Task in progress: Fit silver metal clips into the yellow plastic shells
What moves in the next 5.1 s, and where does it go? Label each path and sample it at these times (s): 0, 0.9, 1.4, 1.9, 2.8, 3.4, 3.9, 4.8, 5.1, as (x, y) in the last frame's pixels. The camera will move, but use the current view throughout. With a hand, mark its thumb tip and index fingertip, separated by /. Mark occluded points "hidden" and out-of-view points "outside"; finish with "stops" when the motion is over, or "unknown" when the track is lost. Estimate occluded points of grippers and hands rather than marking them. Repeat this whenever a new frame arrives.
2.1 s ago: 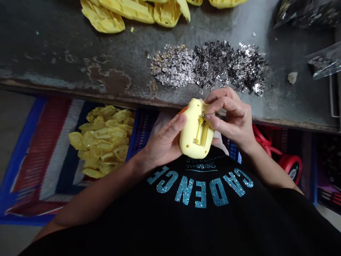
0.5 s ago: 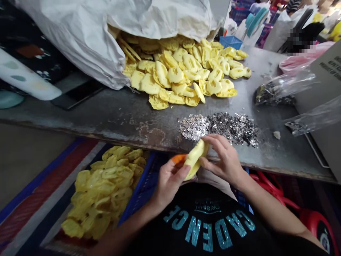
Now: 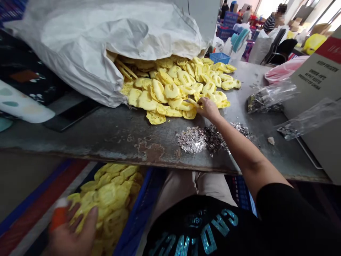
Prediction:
yellow plastic shell: (193, 104) (189, 176) (195, 182) (197, 182) (201, 179) (201, 181) (202, 180) (211, 188) (209, 189)
silver metal clip: hidden hidden hidden hidden (238, 158) (231, 172) (225, 171) (229, 172) (227, 173)
right hand: (200, 109)/(198, 106) (237, 172)/(237, 172) (237, 160)/(235, 162) (239, 156)/(235, 157) (241, 161)/(239, 158) (233, 177)/(232, 178) (225, 176)/(225, 171) (232, 176)/(230, 175) (230, 178)/(226, 178)

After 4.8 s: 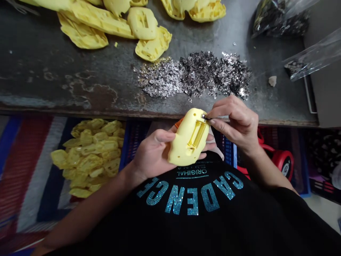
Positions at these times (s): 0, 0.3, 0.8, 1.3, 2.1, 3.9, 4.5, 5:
yellow plastic shell: (189, 137) (186, 140) (185, 142) (186, 141) (186, 139) hidden (174, 119) (187, 131)
silver metal clip: (205, 117) (200, 118) (199, 120) (200, 120) (197, 120) hidden hidden hidden
left hand: (176, 135)/(201, 123) (181, 121)/(204, 128) (182, 122)/(206, 127) (182, 118)/(207, 127) (178, 118)/(203, 123) unknown
right hand: (207, 122)/(205, 121) (204, 124)/(199, 124) (206, 127)/(197, 126) (208, 123)/(200, 121) (209, 127)/(199, 122) (184, 134)/(178, 127) (196, 113)/(196, 115) (200, 124)/(198, 121)

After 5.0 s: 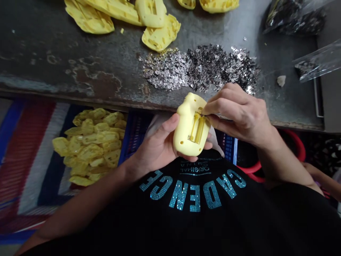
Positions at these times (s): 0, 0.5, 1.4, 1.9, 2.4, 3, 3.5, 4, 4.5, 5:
yellow plastic shell: (192, 125) (194, 128) (202, 128) (204, 130) (161, 112) (149, 105) (160, 111) (168, 117) (186, 128) (191, 130)
silver metal clip: (199, 112) (202, 117) (212, 121) hidden hidden hidden hidden hidden hidden hidden
silver metal clip: hidden hidden hidden hidden (190, 82) (197, 102) (195, 102) (196, 101) (196, 117) (197, 119)
left hand: (182, 110)/(203, 117) (187, 114)/(207, 117) (195, 123)/(201, 113) (201, 142)/(202, 122) (149, 116)/(157, 102) (128, 98)/(162, 99) (143, 107)/(170, 102) (156, 114)/(179, 111) (175, 115)/(197, 118) (182, 118)/(201, 120)
right hand: (205, 118)/(203, 116) (210, 127)/(200, 122) (212, 127)/(209, 106) (208, 127)/(210, 105) (192, 90)/(188, 84) (203, 102)/(200, 103) (199, 102)/(199, 103) (203, 101)/(201, 104) (200, 115)/(191, 115) (189, 127)/(199, 120)

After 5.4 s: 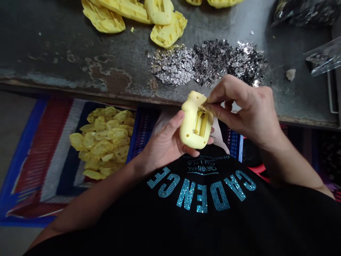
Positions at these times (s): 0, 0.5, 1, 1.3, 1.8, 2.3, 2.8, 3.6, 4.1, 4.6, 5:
yellow plastic shell: (196, 121) (197, 121) (201, 121) (196, 115) (132, 103) hidden hidden hidden hidden hidden hidden
yellow plastic shell: (159, 10) (159, 10) (159, 10) (159, 10) (159, 10) (166, 2) outside (174, 132) (189, 159) (177, 111) (180, 110)
left hand: (188, 108)/(207, 111) (186, 106)/(208, 109) (202, 121)/(195, 106) (193, 118)/(194, 110) (111, 106)/(130, 108) (76, 104)/(99, 92) (163, 39)/(158, 41) (169, 113)/(186, 124) (177, 162)/(196, 145) (171, 109)/(189, 100) (175, 89)/(195, 102)
right hand: (205, 106)/(208, 109) (206, 121)/(199, 116) (203, 116)/(199, 92) (201, 111)/(202, 87) (137, 80)/(121, 50) (165, 24)/(169, 23) (181, 18)/(186, 12) (201, 144)/(194, 142) (227, 89)/(225, 87) (224, 90)/(224, 89) (224, 99)/(220, 98)

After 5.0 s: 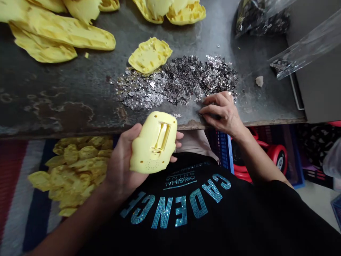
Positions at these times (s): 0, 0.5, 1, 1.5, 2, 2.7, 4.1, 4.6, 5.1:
yellow plastic shell: (153, 142) (161, 141) (171, 146) (172, 157) (174, 161) (175, 160) (185, 162) (173, 179) (100, 135)
silver metal clip: (201, 115) (201, 114) (197, 119) (178, 131) (185, 135) (186, 134) hidden hidden hidden
left hand: (144, 121)/(172, 125) (153, 118)/(176, 123) (160, 124)/(182, 126) (164, 128)/(184, 125) (172, 132)/(193, 128) (166, 131)/(191, 132) (181, 161)/(186, 143) unknown
right hand: (202, 114)/(199, 113) (202, 116)/(199, 116) (199, 121)/(197, 121) (186, 137)/(181, 132) (192, 142)/(184, 137) (197, 138)/(185, 135) (195, 145)/(193, 136) (172, 164)/(172, 151) (181, 117)/(179, 116)

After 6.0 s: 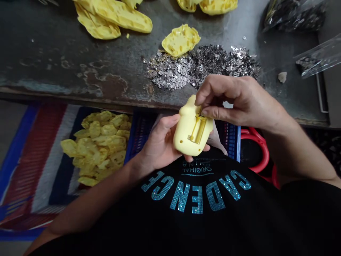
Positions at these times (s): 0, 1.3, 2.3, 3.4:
yellow plastic shell: (193, 127) (196, 128) (213, 131) (180, 108)
left hand: (184, 112)/(204, 117) (184, 115)/(204, 116) (213, 145)/(213, 127) (166, 92)/(188, 99)
right hand: (198, 122)/(199, 113) (209, 125)/(197, 122) (213, 129)/(218, 107) (217, 89)/(214, 90)

